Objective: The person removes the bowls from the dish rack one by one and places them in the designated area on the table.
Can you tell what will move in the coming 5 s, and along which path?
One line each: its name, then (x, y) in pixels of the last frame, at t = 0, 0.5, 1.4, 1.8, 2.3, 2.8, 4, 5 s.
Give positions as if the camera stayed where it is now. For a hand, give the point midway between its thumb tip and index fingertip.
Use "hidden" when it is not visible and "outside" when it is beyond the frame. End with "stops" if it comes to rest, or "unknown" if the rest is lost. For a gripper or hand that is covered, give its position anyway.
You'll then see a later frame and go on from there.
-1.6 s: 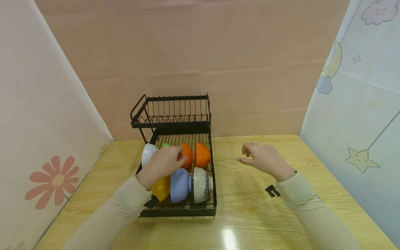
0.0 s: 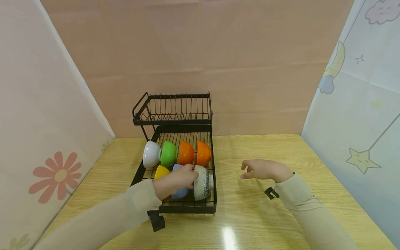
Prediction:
speckled ceramic bowl with blue pattern: (203, 183) (204, 183) (203, 183) (203, 182) (204, 175) (212, 137) (217, 158) (216, 155)
left hand: (198, 172) (200, 175) (198, 175) (200, 174) (205, 166) (214, 154) (212, 172) (210, 171)
right hand: (245, 177) (244, 176) (244, 176) (244, 176) (243, 175) (244, 175) (245, 174) (227, 175)

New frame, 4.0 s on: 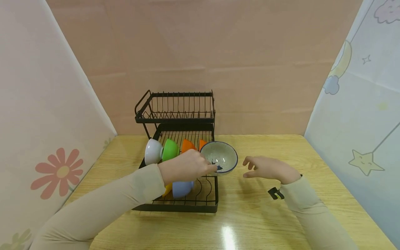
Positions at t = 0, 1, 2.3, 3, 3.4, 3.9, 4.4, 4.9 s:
speckled ceramic bowl with blue pattern: (219, 158) (218, 155) (220, 156) (223, 156) (224, 155) (225, 154) (234, 143) (239, 130)
left hand: (213, 172) (212, 170) (211, 169) (203, 143) (194, 161) (195, 164) stops
right hand: (247, 174) (228, 175) (229, 174) (233, 172) (234, 171) (233, 170) (241, 159) (244, 141)

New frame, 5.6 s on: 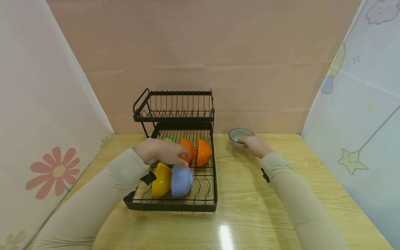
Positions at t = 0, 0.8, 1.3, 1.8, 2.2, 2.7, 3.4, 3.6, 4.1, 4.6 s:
left hand: (192, 165) (191, 166) (191, 167) (192, 166) (196, 166) (196, 167) (189, 159) (183, 158) (182, 167) (184, 167)
right hand: (244, 148) (241, 151) (241, 153) (239, 144) (244, 152) (250, 182) (246, 181) stops

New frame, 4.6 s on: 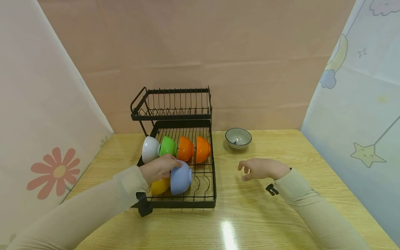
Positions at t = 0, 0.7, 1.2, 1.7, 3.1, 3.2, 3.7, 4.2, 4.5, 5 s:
light blue bowl: (181, 178) (185, 173) (198, 141) (213, 147) (208, 152) stops
left hand: (183, 165) (186, 158) (205, 132) (217, 162) (211, 168) (211, 168) (213, 165) stops
right hand: (244, 179) (244, 179) (244, 179) (244, 180) (242, 162) (240, 156) (220, 165) (221, 167) stops

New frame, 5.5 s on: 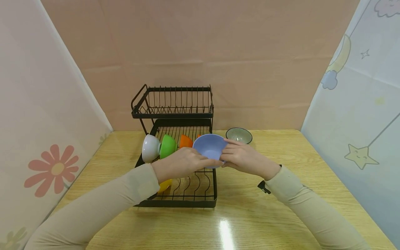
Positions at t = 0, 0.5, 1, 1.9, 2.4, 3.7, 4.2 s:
light blue bowl: (211, 150) (211, 150) (214, 151) (217, 151) (218, 151) (242, 127) (240, 132)
left hand: (216, 166) (217, 167) (211, 150) (192, 173) stops
right hand: (226, 167) (227, 167) (229, 168) (232, 169) (233, 168) (249, 137) (247, 141)

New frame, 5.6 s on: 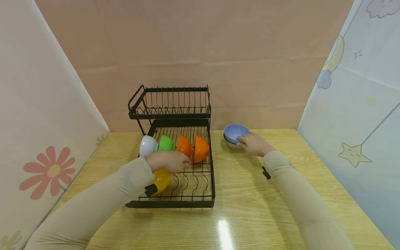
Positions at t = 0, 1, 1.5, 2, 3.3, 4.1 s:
yellow bowl: (161, 180) (161, 180) (161, 180) (161, 180) (160, 179) (168, 167)
left hand: (192, 168) (192, 175) (189, 162) (157, 158) (161, 171) (170, 158)
right hand: (241, 143) (238, 168) (238, 173) stops

